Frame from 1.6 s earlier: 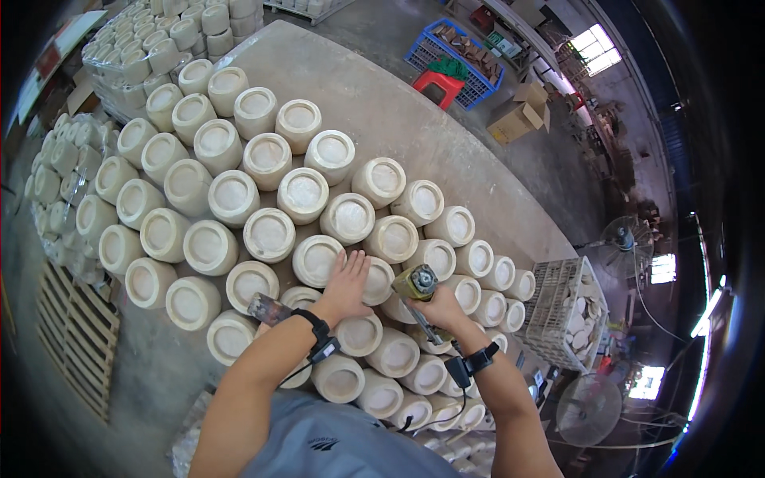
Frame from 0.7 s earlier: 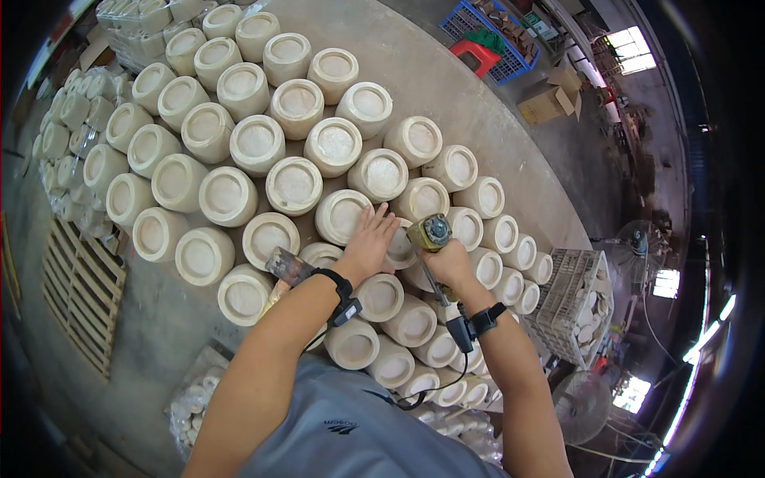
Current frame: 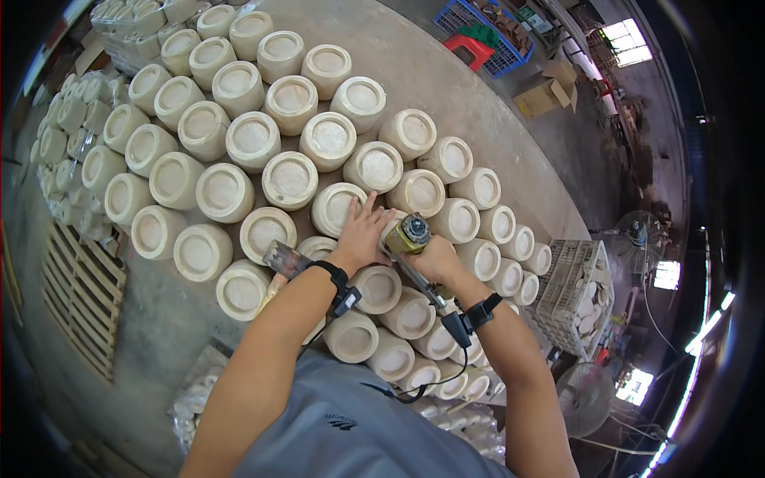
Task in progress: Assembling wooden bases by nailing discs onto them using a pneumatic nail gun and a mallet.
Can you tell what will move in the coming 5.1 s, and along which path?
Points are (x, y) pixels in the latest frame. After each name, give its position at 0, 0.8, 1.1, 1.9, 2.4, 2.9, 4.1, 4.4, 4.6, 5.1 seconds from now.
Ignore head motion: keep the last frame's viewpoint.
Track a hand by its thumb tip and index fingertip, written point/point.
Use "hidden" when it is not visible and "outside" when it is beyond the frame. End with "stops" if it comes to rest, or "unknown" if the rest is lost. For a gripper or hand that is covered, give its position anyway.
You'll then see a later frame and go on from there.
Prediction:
yellow-green pneumatic nail gun: (408, 239) (410, 279) (412, 273) (397, 293) (412, 363) (383, 358) (339, 318) (335, 314) (336, 315) (327, 331)
wooden-handled mallet: (279, 278) (279, 278) (279, 278) (279, 278) (279, 278) (272, 266) (194, 218) stops
left hand: (386, 265)/(394, 209) (363, 307)/(367, 258) (364, 304)/(368, 255) (364, 303)/(369, 255) (296, 347)/(304, 331) (250, 324)/(239, 294) (268, 324)/(283, 312) (282, 325)/(298, 314) (283, 325)/(296, 315) (287, 329)/(297, 290)
right hand: (403, 257)/(413, 251) (401, 292)/(410, 286) (403, 286)/(411, 280) (389, 313)/(398, 303) (401, 376)/(410, 370) (374, 374)/(381, 366) (329, 335)/(343, 331) (328, 334)/(341, 331) (329, 333)/(342, 334) (320, 348)/(334, 342)

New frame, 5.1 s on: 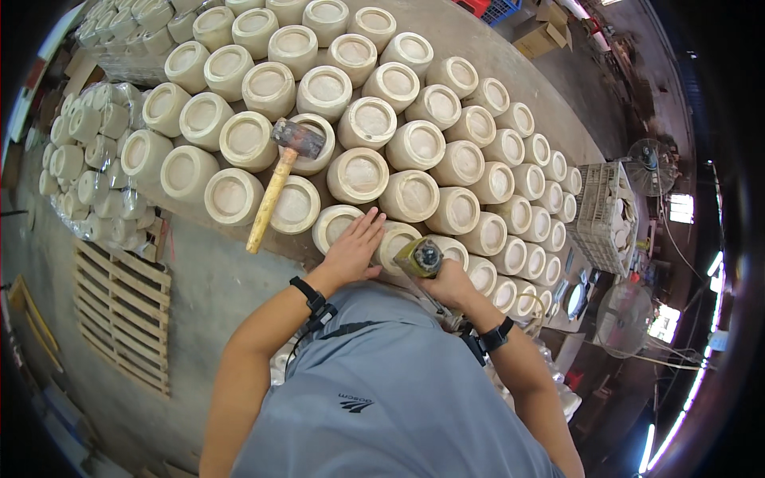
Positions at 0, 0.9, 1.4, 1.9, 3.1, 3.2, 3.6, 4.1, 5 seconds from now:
yellow-green pneumatic nail gun: (418, 261) (451, 206) (444, 185) (432, 200) (435, 156) (438, 156) (469, 112) (473, 105) (462, 108)
left hand: (378, 269)/(383, 228) (387, 266)/(391, 215) (397, 254)/(400, 204) (397, 252)/(398, 206) (363, 228)/(361, 191) (363, 227)/(361, 190) (357, 227)/(354, 194) (355, 230)/(352, 203) (354, 230)/(351, 206)
right hand: (417, 278)/(425, 271) (443, 226)/(449, 224) (437, 200)/(444, 197) (427, 214)/(434, 219) (430, 169)/(439, 177) (433, 170)/(443, 177) (460, 124)/(466, 132) (464, 113)/(470, 121) (457, 123)/(464, 132)

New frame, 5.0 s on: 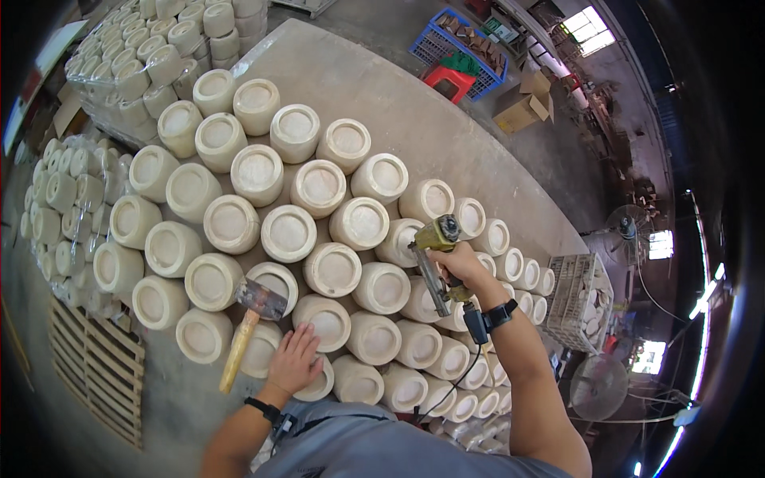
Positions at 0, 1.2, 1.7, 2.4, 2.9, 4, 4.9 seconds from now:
yellow-green pneumatic nail gun: (435, 239) (453, 204) (458, 213) (603, 467) (535, 477) (363, 426) (418, 359)
wooden-handled mallet: (247, 325) (247, 325) (247, 325) (247, 325) (247, 325) (248, 294) (246, 296)
left hand: (320, 360)/(316, 339) (306, 364)/(304, 349) (299, 354)/(298, 341) (300, 334)/(300, 318) (271, 368)/(268, 347) (215, 337)/(213, 317) (240, 329)/(245, 302)
right hand: (428, 257)/(435, 265) (449, 214)/(454, 226) (448, 226)/(454, 236) (584, 477)/(582, 472) outside/(521, 474) (348, 439)/(356, 436) (408, 375)/(410, 371)

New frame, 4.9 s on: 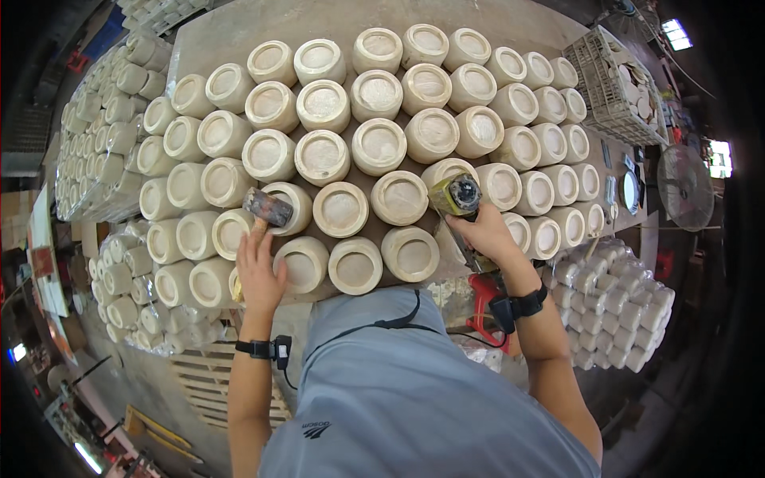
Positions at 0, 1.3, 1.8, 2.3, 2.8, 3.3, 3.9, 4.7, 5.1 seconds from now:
yellow-green pneumatic nail gun: (454, 200) (445, 212) (442, 223) (535, 203) (526, 24) (420, 87) (390, 159) stops
wooden-handled mallet: (259, 227) (260, 246) (261, 252) (271, 245) (265, 243) (260, 237) stops
long black cable: hidden hidden hidden hidden hidden hidden (442, 371) (417, 361) (370, 374)
left hand: (279, 261)/(267, 234) (258, 278)/(240, 256) (260, 286)/(241, 262) (270, 278)/(249, 254) (250, 291)/(224, 268) (270, 381)/(273, 375) (376, 419)/(387, 406) (341, 415)/(347, 418) (302, 422)/(310, 423)
right hand: (450, 221)/(457, 217) (442, 235)/(449, 231) (447, 255)/(455, 236) (541, 254)/(547, 239) (578, 113)/(588, 95) (477, 109)/(465, 86) (444, 156)/(428, 132) (442, 178)/(437, 166) (439, 182)/(437, 172)

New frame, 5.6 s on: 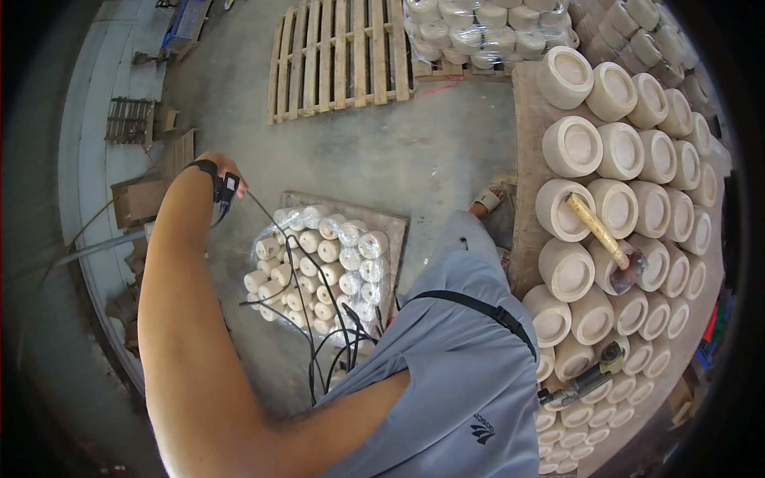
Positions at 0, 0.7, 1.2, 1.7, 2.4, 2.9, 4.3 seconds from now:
yellow-green pneumatic nail gun: (595, 372) (595, 372) (595, 372) (595, 372) (595, 372) (595, 364) (519, 331)
long black cable: (287, 245) (267, 234) (283, 166) (314, 184) (483, 284) (483, 284) hidden
left hand: (244, 192)/(241, 194) (219, 166)/(213, 158) (206, 123)/(204, 121) (185, 43)/(181, 45) unknown
right hand: (559, 374)/(563, 373) (554, 369)/(555, 371) (554, 373)/(553, 378) (550, 464)/(544, 469) (606, 477)/(605, 473) (562, 377)/(577, 381) (499, 341)/(505, 341)

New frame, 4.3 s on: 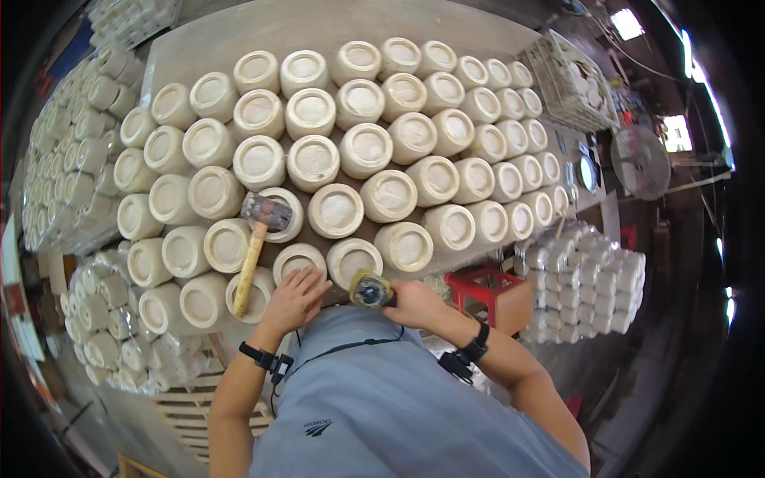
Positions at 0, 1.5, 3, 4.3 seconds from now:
yellow-green pneumatic nail gun: (372, 290) (391, 248) (378, 255) (356, 200)
wooden-handled mallet: (257, 239) (257, 239) (257, 239) (209, 240)
left hand: (317, 304)/(329, 285) (335, 304)/(357, 280) (324, 295)/(335, 272) (228, 288)/(213, 288)
right hand: (385, 311)/(389, 293) (396, 268)/(405, 259) (389, 275)/(399, 270) (368, 219)/(385, 221)

